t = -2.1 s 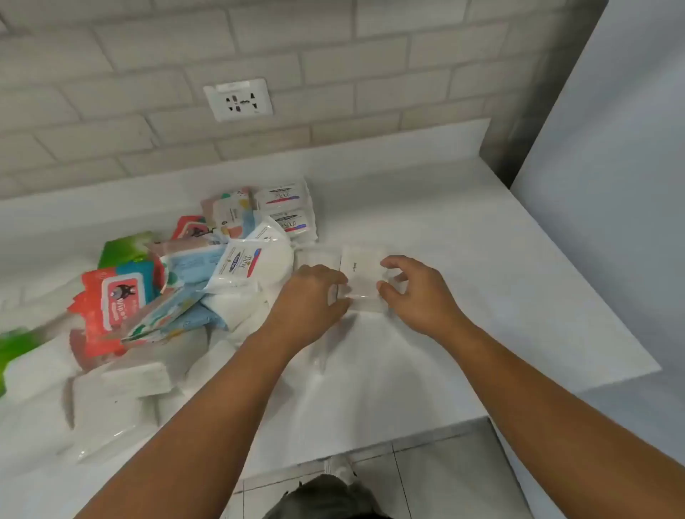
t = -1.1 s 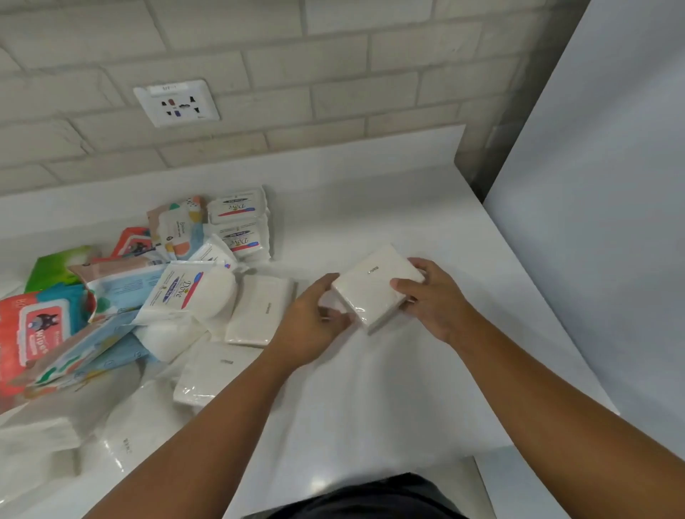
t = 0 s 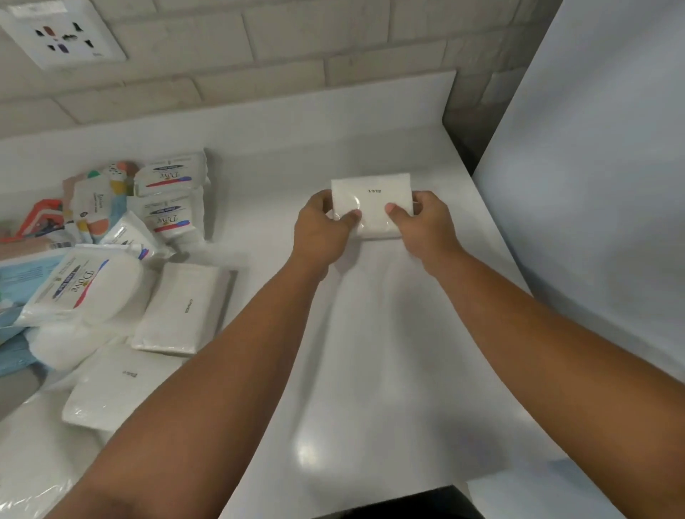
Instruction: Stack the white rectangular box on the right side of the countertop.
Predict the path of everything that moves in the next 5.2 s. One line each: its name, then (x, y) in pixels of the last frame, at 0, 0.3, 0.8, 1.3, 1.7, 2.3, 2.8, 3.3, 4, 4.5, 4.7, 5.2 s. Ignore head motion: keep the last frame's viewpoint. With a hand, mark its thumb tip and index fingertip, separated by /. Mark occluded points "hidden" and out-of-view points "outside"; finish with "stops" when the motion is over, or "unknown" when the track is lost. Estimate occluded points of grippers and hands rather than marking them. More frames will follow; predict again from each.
white rectangular tissue pack: (371, 203) (376, 162) (375, 135) (375, 136) (380, 143) (393, 157) stops
white rectangular tissue pack: (182, 307) (182, 307) (182, 307) (182, 307) (182, 307) (182, 307) (187, 304) (192, 301) (280, 253) (380, 137) (387, 106) (394, 116)
left hand: (360, 212)/(345, 197) (366, 164)/(351, 161) (364, 133)/(357, 144) (366, 135)/(344, 123) (371, 152)/(360, 164) (370, 144)/(355, 148) (220, 272)/(216, 259) (176, 326)/(162, 305) (262, 269)/(249, 237) (372, 149)/(353, 135) (383, 116)/(372, 113) (390, 114)/(372, 111)
right hand: (389, 204)/(401, 195) (390, 156)/(393, 160) (391, 127)/(394, 141) (397, 128)/(395, 135) (399, 139)/(404, 143) (405, 139)/(418, 130) (254, 272)/(264, 256) (197, 321)/(225, 308) (298, 259)/(304, 234) (403, 138)/(398, 136) (408, 109)/(400, 117) (414, 111)/(406, 117)

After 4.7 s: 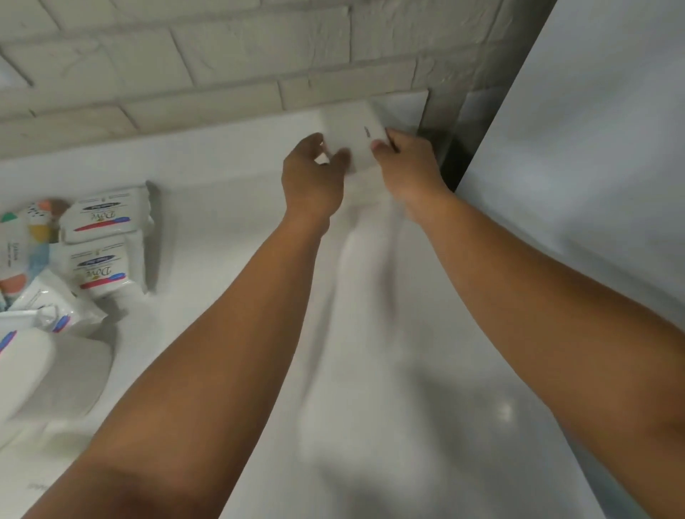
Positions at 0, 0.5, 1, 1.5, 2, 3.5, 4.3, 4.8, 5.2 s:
white rectangular tissue pack: (352, 136) (362, 144) (365, 150) stops
white rectangular tissue pack: (37, 471) (37, 471) (37, 471) (37, 471) (94, 469) (368, 243) (377, 225) stops
left hand: (347, 151)/(336, 145) (355, 145)/(337, 139) (331, 146)/(311, 128) (116, 365)/(107, 336) (32, 517)/(31, 450) (362, 244)/(348, 246) (358, 223)/(335, 224) (140, 406)/(143, 379) outside
right hand: (375, 141)/(367, 147) (383, 140)/(375, 144) (385, 161)/(400, 145) (138, 375)/(147, 338) outside/(85, 456) (394, 239)/(393, 244) (395, 220)/(411, 199) (175, 409)/(173, 382) outside

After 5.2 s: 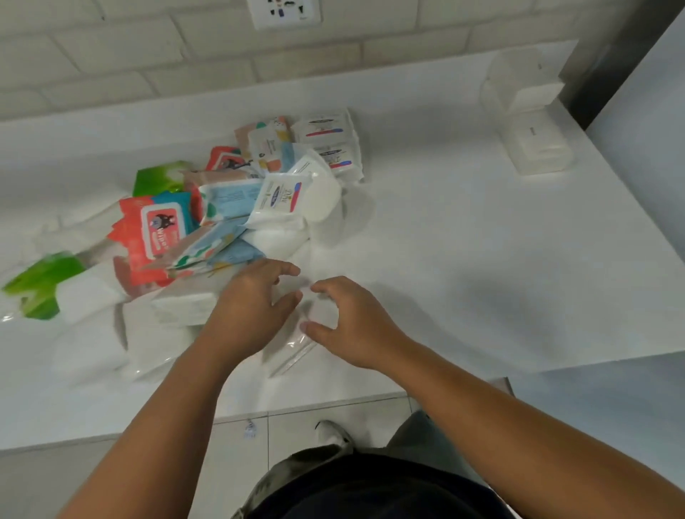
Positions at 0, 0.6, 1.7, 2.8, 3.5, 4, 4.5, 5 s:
white rectangular tissue pack: (292, 337) (305, 304) (534, 93) (530, 52) stops
white rectangular tissue pack: (190, 300) (190, 300) (190, 300) (190, 300) (190, 300) (190, 300) (217, 305) (315, 305)
left hand: (297, 298)/(299, 274) (287, 300)/(276, 259) (538, 99)/(515, 92) (545, 39)/(524, 70) (449, 139)/(441, 125) (218, 291)/(208, 269) (195, 305)/(178, 293) (297, 313)/(270, 289)
right hand: (300, 326)/(313, 285) (305, 352)/(316, 280) (563, 113)/(557, 99) (569, 45)/(556, 68) (461, 139)/(457, 120) (241, 309)/(251, 285) (216, 297)/(222, 299) (325, 319)/(326, 293)

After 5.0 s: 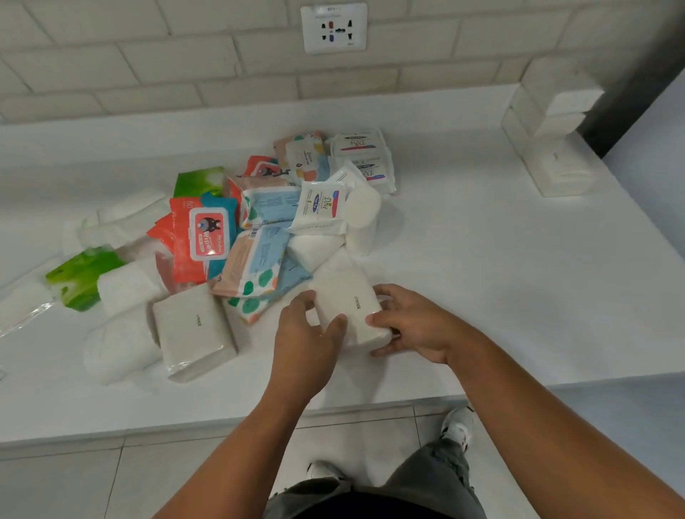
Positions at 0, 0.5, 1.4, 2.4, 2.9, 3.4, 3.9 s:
white rectangular tissue pack: (351, 307) (512, 222) (580, 144) (573, 155) stops
white rectangular tissue pack: (194, 331) (194, 331) (194, 331) (194, 331) (194, 331) (190, 325) (209, 280)
left hand: (340, 312)/(312, 289) (505, 229)/(488, 201) (582, 137)/(551, 138) (445, 179)/(437, 166) (189, 323)/(178, 304) (183, 348)/(153, 328) (191, 298)/(160, 278)
right hand: (365, 320)/(364, 296) (533, 242)/(524, 212) (606, 138)/(589, 145) (467, 185)/(463, 168) (228, 335)/(238, 307) (198, 334)/(212, 315) (226, 311)/(240, 262)

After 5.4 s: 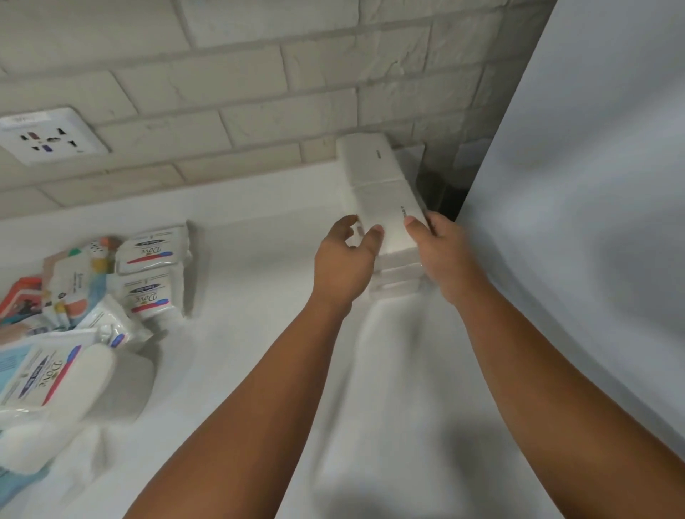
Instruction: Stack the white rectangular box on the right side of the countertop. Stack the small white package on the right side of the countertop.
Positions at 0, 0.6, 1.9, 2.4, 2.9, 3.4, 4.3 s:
white rectangular tissue pack: (390, 219) (406, 220) stops
small white Dove wipes package: (39, 373) (39, 373) (11, 346) (132, 278) (288, 266) (307, 231) (301, 238)
left hand: (377, 221)/(356, 211) (292, 246)/(283, 232) (18, 352)/(13, 335) (116, 284)/(109, 271) (287, 276)/(270, 267) (307, 238)/(292, 235) (215, 256)/(216, 248)
right hand: (408, 215)/(407, 215) (335, 219)/(348, 187) (22, 358)/(57, 309) (161, 292)/(162, 265) (312, 282)/(308, 267) (325, 266)/(333, 243) (246, 283)/(247, 274)

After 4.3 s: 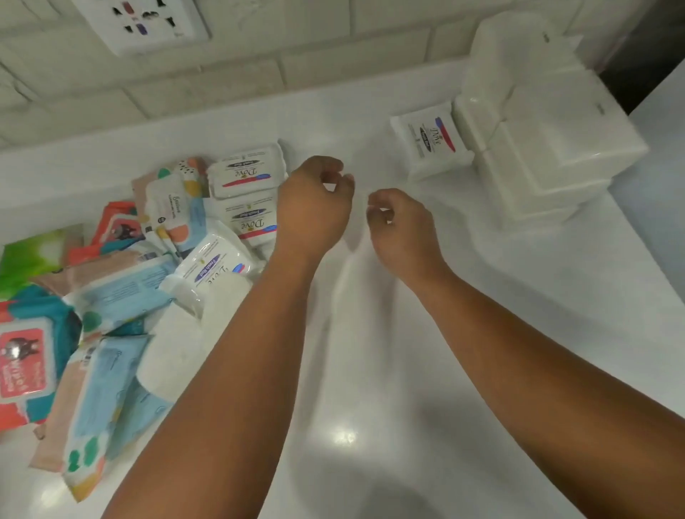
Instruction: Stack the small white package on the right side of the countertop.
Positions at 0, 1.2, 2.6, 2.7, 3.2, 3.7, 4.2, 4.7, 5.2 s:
small white Dove wipes package: (214, 269) (251, 206) (433, 122) (433, 122) (436, 122) (436, 122) (436, 122) (436, 122) hidden
small white Dove wipes package: (248, 219) (248, 219) (248, 219) (248, 219) (248, 219) (260, 215) (248, 220) (274, 204) (371, 95)
left hand: (344, 172)/(339, 163) (219, 217)/(205, 181) (425, 124)/(423, 129) (424, 125)/(422, 129) (404, 106)/(390, 113) (248, 215)/(247, 183) (255, 244)/(247, 190) (266, 209)/(256, 171) (354, 104)/(340, 84)
right hand: (373, 207)/(369, 198) (266, 206)/(263, 183) (452, 168)/(463, 137) (450, 167)/(462, 135) (416, 179)/(443, 145) (276, 227)/(294, 222) (260, 232)/(280, 214) (286, 197)/(285, 171) (414, 116)/(426, 93)

